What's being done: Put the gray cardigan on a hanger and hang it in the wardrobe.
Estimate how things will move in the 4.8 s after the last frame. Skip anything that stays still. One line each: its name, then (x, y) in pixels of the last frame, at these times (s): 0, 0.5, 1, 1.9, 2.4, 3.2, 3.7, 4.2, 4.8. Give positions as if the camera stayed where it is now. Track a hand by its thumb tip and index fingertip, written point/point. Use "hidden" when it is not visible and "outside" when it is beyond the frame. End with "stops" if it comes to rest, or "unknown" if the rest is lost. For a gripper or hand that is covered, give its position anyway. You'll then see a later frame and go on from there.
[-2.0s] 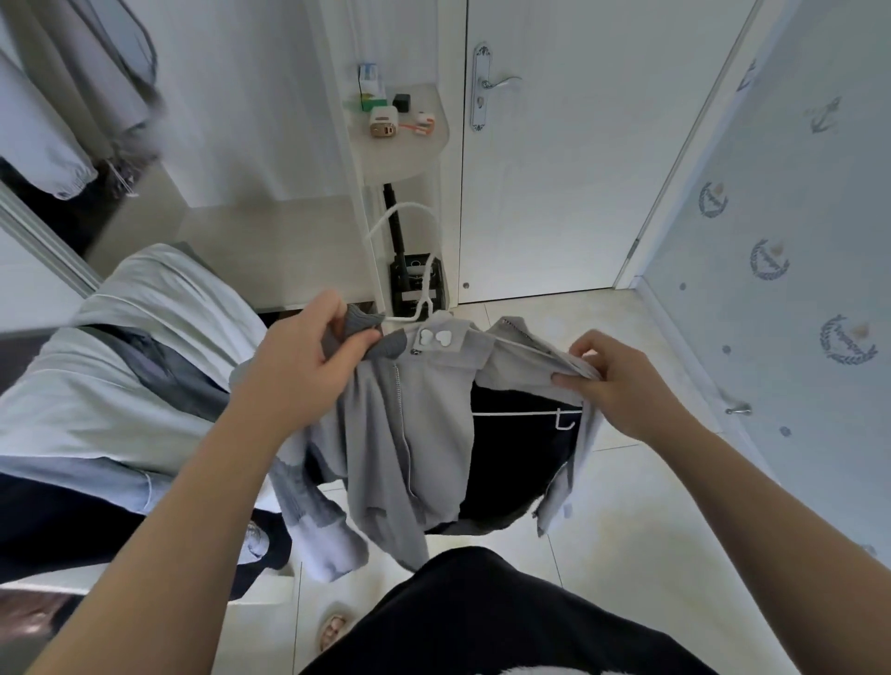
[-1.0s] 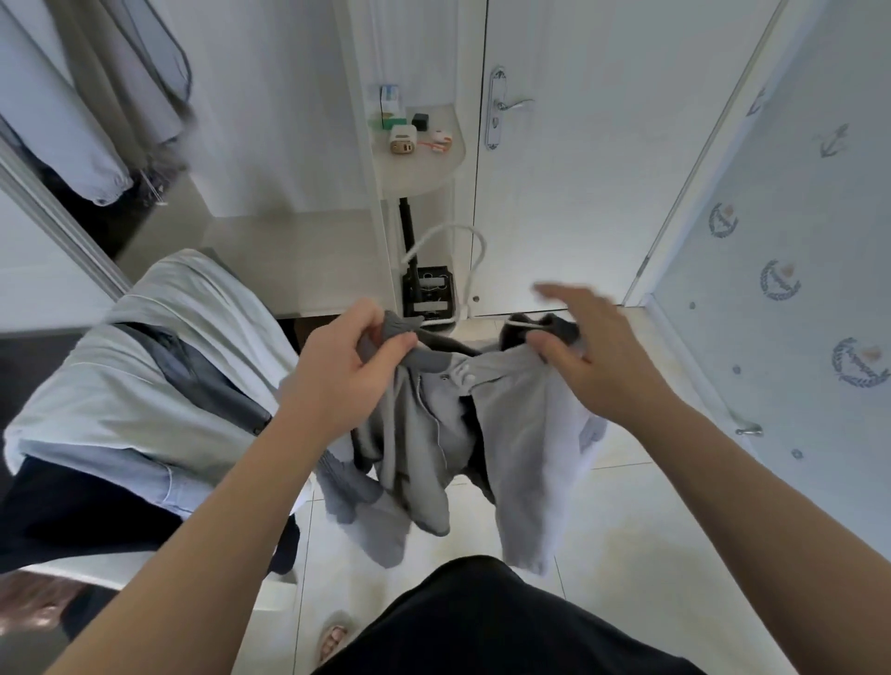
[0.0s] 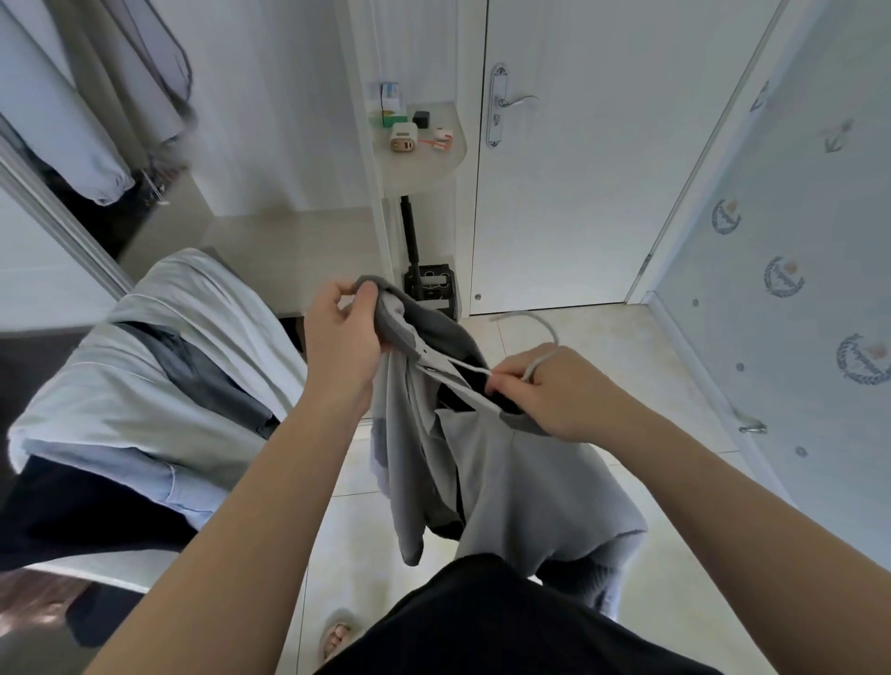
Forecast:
gray cardigan: (487, 452) (515, 443) (482, 412) (461, 365) (467, 354) (496, 426) (494, 441) (485, 442) (502, 424)
white wire hanger: (487, 376) (510, 331) (467, 276) (425, 236) (469, 214) (512, 286) (512, 306) (506, 322) (498, 276)
left hand: (369, 288)/(376, 292) (430, 307)/(431, 293) (363, 269)/(370, 270) (328, 246)/(342, 235) (361, 205)/(373, 203) (374, 291)/(401, 328) (393, 335)/(416, 357) (405, 351)/(398, 359) (403, 300)/(379, 275)
right hand: (495, 377)/(487, 403) (502, 320)/(501, 345) (582, 362)/(578, 359) (638, 217)/(632, 225) (580, 260)/(569, 244) (615, 269)/(612, 294) (620, 288)/(616, 311) (613, 305)/(612, 328) (613, 268)/(618, 301)

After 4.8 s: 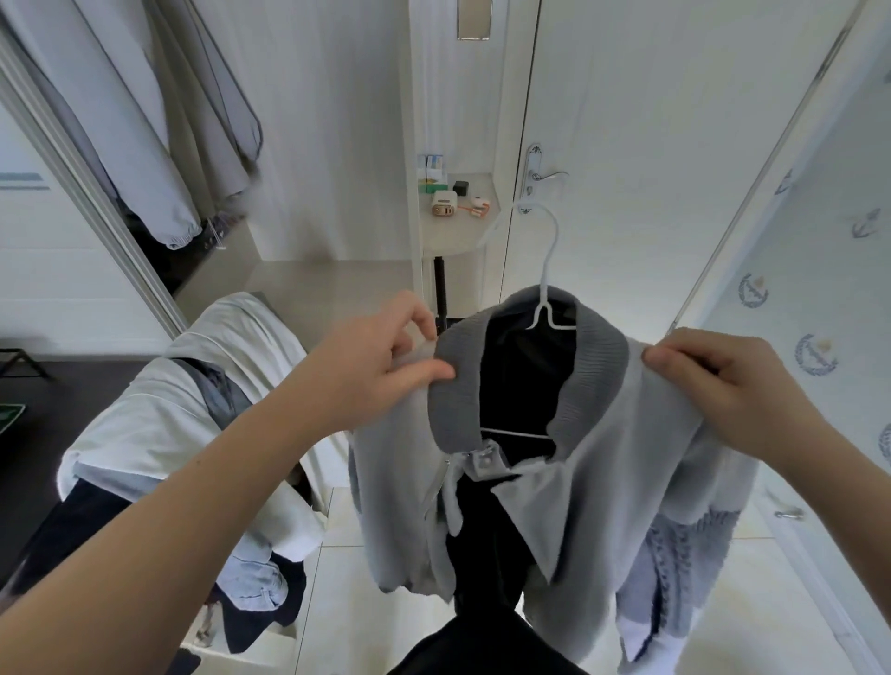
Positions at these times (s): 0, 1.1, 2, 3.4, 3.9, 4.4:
gray cardigan: (536, 494) (501, 397) (483, 408) (433, 368) (449, 307) (395, 156)
white wire hanger: (536, 348) (522, 247) (531, 272) (414, 157) (411, 90) outside
left hand: (448, 365)/(429, 341) (316, 200)/(343, 216) (307, 235)/(298, 277) (287, 167)/(299, 177) (300, 102)/(313, 122) outside
right hand: (647, 350)/(652, 382) (654, 227)/(669, 273) (628, 286)/(657, 320) (619, 249)/(630, 274) (660, 134)/(665, 185) (507, 0)/(493, 22)

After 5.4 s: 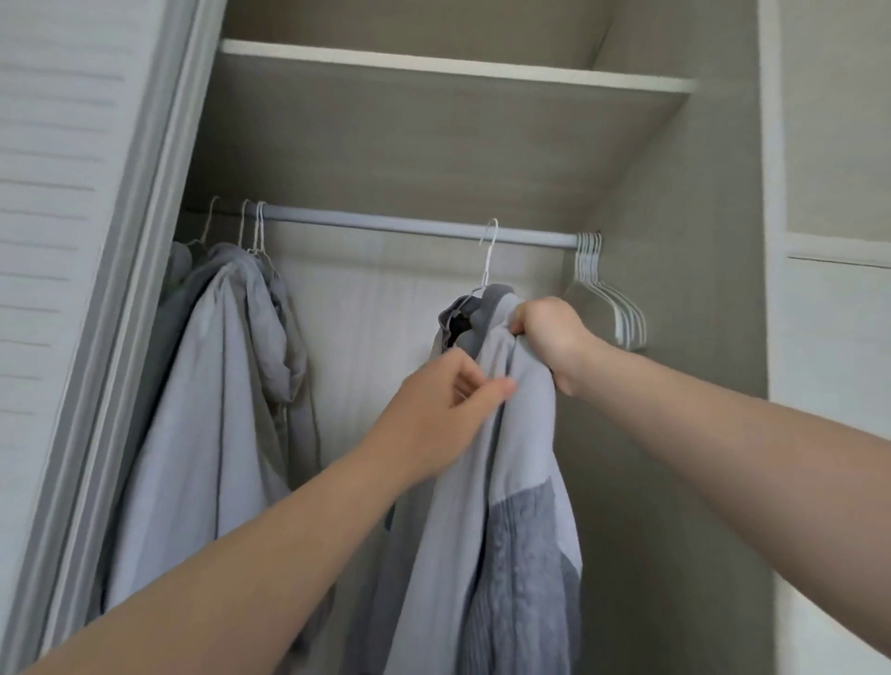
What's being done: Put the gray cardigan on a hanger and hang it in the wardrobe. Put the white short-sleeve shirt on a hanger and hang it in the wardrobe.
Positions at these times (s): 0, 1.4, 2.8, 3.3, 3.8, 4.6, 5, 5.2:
gray cardigan: (487, 508) (355, 433) (294, 445) hidden hidden hidden hidden hidden
white wire hanger: (482, 295) (379, 276) (297, 279) hidden hidden hidden hidden hidden
left hand: (512, 380)/(487, 396) (310, 400)/(310, 389) (99, 464)/(84, 403) unknown
right hand: (514, 335)/(507, 327) (368, 311)/(371, 317) (202, 352)/(210, 297) unknown

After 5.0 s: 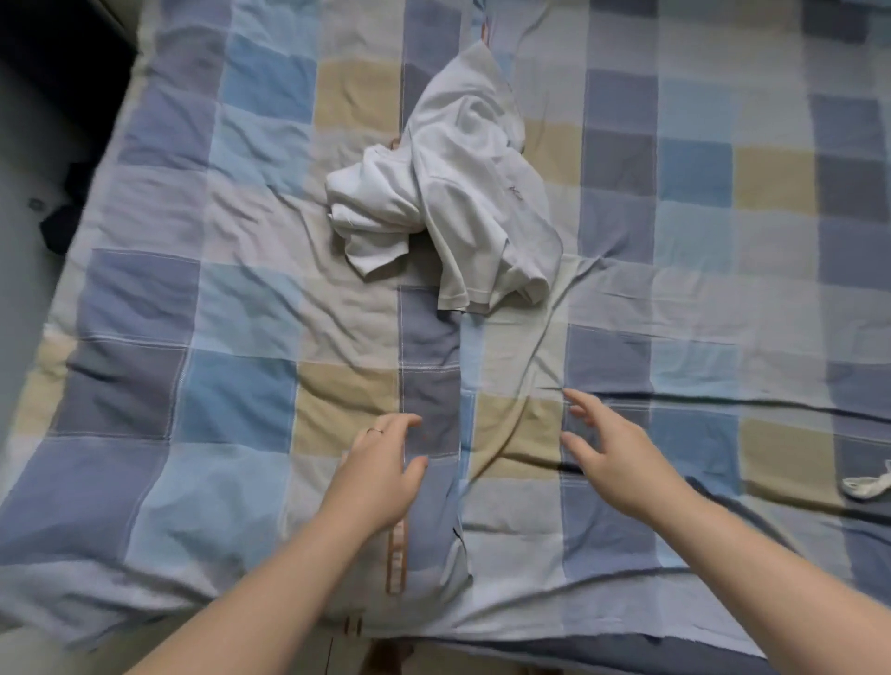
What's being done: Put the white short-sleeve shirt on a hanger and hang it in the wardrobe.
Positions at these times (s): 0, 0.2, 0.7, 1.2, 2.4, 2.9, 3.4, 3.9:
white short-sleeve shirt: (452, 188) (452, 188) (446, 195) (426, 265) outside outside outside outside
left hand: (422, 456)/(418, 417) (403, 368)/(398, 329) (375, 263)/(375, 270) (416, 369)/(437, 370) unknown
right hand: (560, 433)/(561, 387) (486, 364)/(493, 317) (431, 310)/(442, 264) (429, 380)/(417, 351) unknown

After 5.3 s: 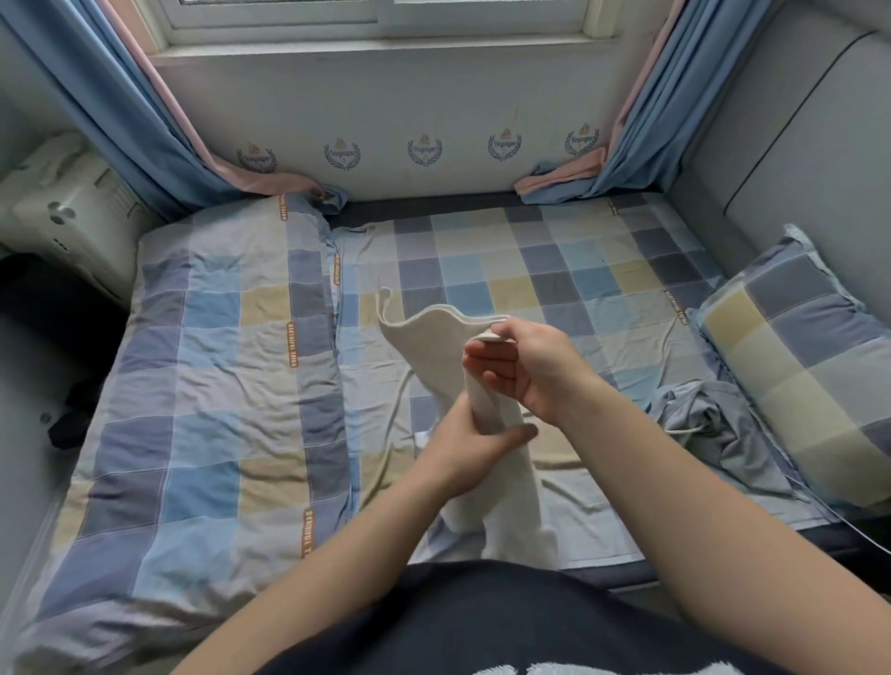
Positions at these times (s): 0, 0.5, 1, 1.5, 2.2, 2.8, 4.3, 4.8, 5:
white short-sleeve shirt: (480, 431) (460, 444) (436, 416) (479, 456) (442, 435) (441, 436) (411, 456) (426, 477) (417, 477)
left hand: (526, 428)/(511, 404) (427, 342)/(447, 341) (401, 313)/(421, 320) (451, 395)/(435, 380) (396, 346)/(410, 349) (377, 359)/(391, 358) (413, 360)/(425, 366) (322, 408)/(336, 416) (337, 414)/(336, 428)
right hand: (494, 333)/(478, 337) (474, 413)/(475, 387) (441, 464)/(439, 457) (498, 383)/(495, 398) (457, 473)/(490, 414) (490, 415)/(478, 420) (461, 425)/(468, 420) (468, 402)/(472, 422) (476, 406)/(470, 430)

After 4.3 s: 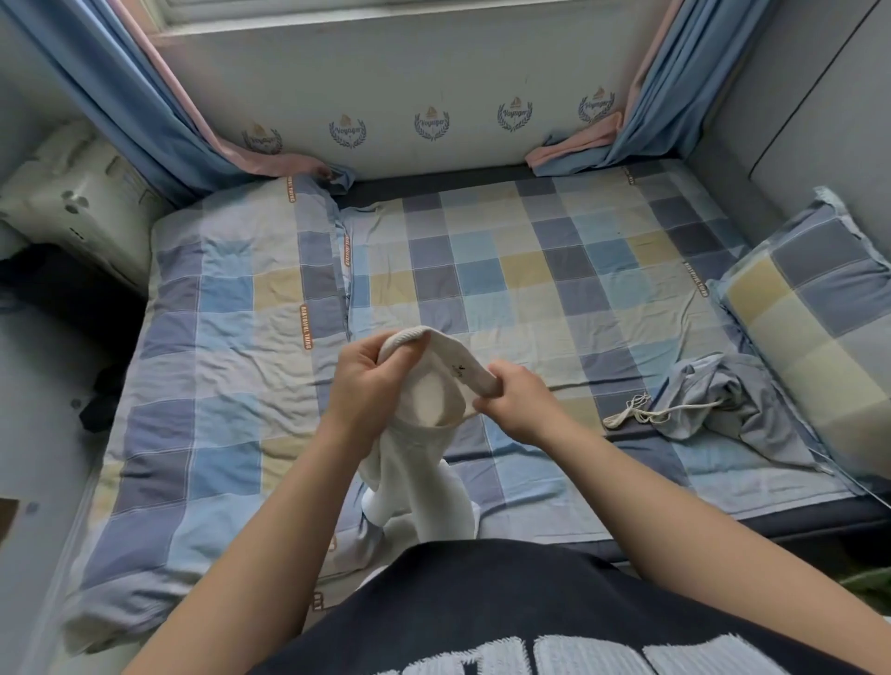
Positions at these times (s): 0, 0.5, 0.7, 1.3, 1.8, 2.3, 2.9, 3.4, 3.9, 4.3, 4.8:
white short-sleeve shirt: (425, 431) (440, 452) (431, 451) outside outside hidden hidden hidden hidden hidden hidden
left hand: (424, 335)/(436, 341) (335, 386)/(349, 393) (350, 391)/(350, 405) (386, 529)/(394, 546) outside unknown
right hand: (474, 401)/(482, 395) (481, 377)/(486, 397) (489, 380)/(483, 405) outside unknown

